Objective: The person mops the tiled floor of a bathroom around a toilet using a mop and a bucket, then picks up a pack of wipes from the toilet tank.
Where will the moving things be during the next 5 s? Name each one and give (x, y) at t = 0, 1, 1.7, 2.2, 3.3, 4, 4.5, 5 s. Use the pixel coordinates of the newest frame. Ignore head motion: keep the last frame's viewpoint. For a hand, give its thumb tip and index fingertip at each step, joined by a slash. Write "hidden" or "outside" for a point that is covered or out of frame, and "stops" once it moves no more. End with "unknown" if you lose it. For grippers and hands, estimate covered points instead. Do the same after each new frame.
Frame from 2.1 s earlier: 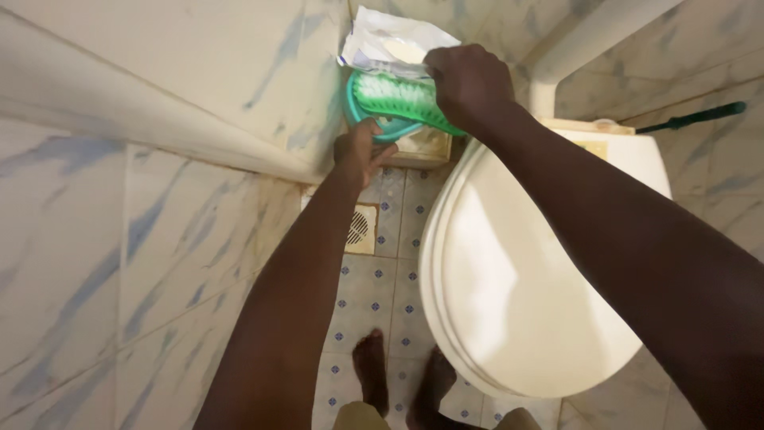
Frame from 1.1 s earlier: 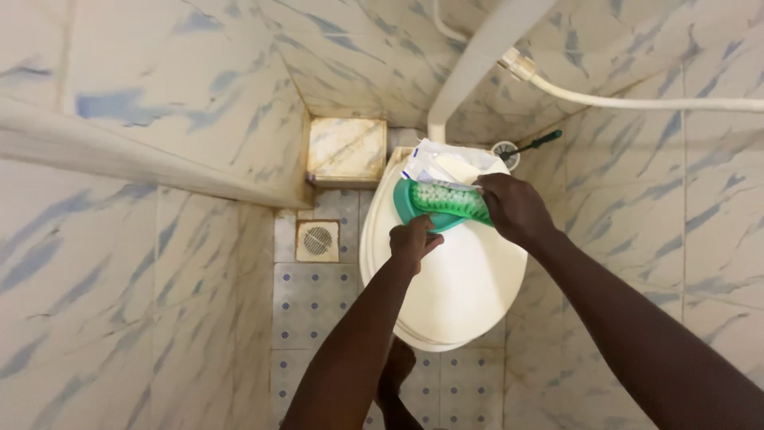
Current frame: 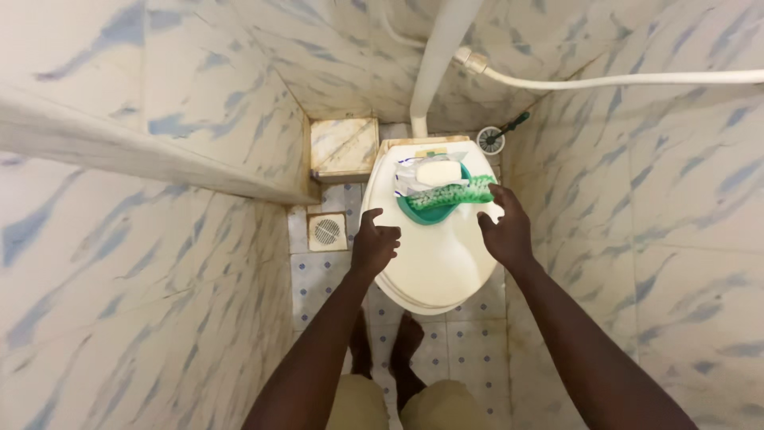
teal plastic bowl: (430, 198) (428, 216) (393, 182) stops
green scrub brush: (451, 195) (454, 211) (416, 208) stops
soap bar with white wrapper: (432, 173) (438, 187) (419, 212) (419, 212) (419, 212) (419, 212) hidden hidden
left hand: (401, 232)/(383, 214) (396, 197)/(399, 205) (391, 247)/(378, 235) (320, 334)/(298, 289) outside unknown
right hand: (481, 217)/(493, 187) (487, 226)/(474, 232) (476, 230)/(476, 227) (440, 325)/(455, 274) outside unknown

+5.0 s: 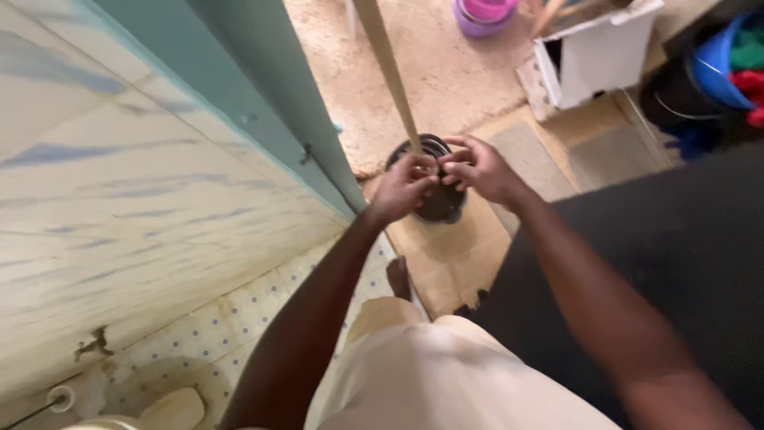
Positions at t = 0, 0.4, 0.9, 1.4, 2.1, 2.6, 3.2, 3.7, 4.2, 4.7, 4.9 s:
wooden-handled mop: (395, 86) (395, 86) (410, 67) (418, 59) (415, 63) (408, 54) (408, 58) (401, 60) (400, 68) (399, 60) (404, 48)
left hand: (436, 180)/(435, 168) (448, 135)/(433, 121) (461, 58)/(434, 57) (456, 30)/(455, 48) (482, 18)/(468, 30) outside/(480, 1) outside outside outside outside outside
right hand: (452, 167)/(449, 141) (465, 120)/(457, 101) (431, 14)/(407, 3) outside outside outside outside outside outside outside outside

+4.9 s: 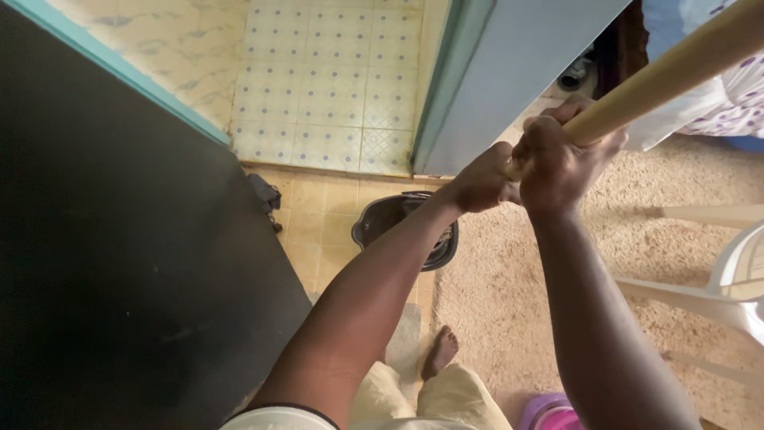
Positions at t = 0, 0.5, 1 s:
wooden-handled mop: (525, 160) (500, 157) (503, 158)
left hand: (534, 199)/(525, 190) (512, 193)/(512, 184) (515, 177)/(513, 175)
right hand: (543, 119)/(548, 122) (508, 122)/(516, 139) (487, 142)/(500, 155)

